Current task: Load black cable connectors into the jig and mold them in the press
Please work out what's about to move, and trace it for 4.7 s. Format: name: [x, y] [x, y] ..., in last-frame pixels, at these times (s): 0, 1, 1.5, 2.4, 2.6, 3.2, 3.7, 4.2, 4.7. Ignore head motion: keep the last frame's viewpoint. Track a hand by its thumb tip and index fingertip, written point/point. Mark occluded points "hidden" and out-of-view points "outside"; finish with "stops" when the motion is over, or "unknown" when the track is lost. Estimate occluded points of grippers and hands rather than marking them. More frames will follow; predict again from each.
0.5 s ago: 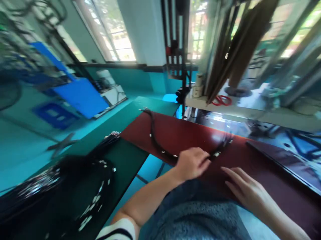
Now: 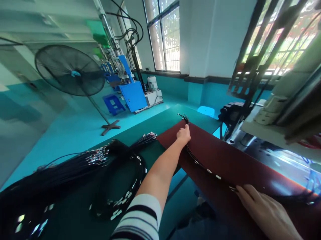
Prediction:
bundle of black cables: [211, 173] [216, 162] stops
bundle of black cables: [133, 177] [133, 177] [133, 174] [197, 171] [200, 173] [205, 174] [201, 172] [202, 175] [202, 174]
left hand: [188, 136]/[186, 126] [133, 149]/[127, 144] [122, 147]/[121, 143] [260, 229]/[267, 230] outside unknown

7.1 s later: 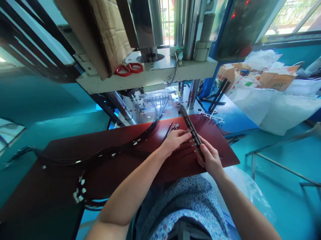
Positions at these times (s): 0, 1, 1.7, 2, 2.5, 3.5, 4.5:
metal jig bar: [193, 133] [194, 133] [193, 133] [190, 134] [191, 133] [187, 134] [186, 135]
left hand: [192, 135]/[189, 139] [194, 137]/[190, 139] [188, 131]/[185, 135] [190, 133]/[185, 135] [182, 124]/[182, 129] [181, 127]/[179, 133] [178, 126]/[176, 131]

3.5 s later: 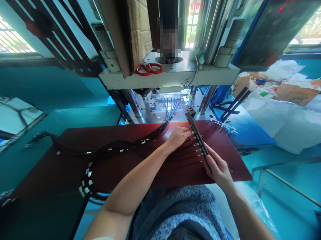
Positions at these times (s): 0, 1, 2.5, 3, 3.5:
metal jig bar: [199, 141] [197, 142] hidden [175, 136] [175, 136]
bundle of black cables: [115, 147] [115, 147] [125, 145] [130, 143] [108, 141]
bundle of black cables: [88, 182] [86, 182] [84, 177] stops
left hand: [192, 132]/[190, 139] [190, 131]/[187, 136] [174, 117]/[169, 111] [170, 118]/[169, 113] [170, 110]/[172, 112]

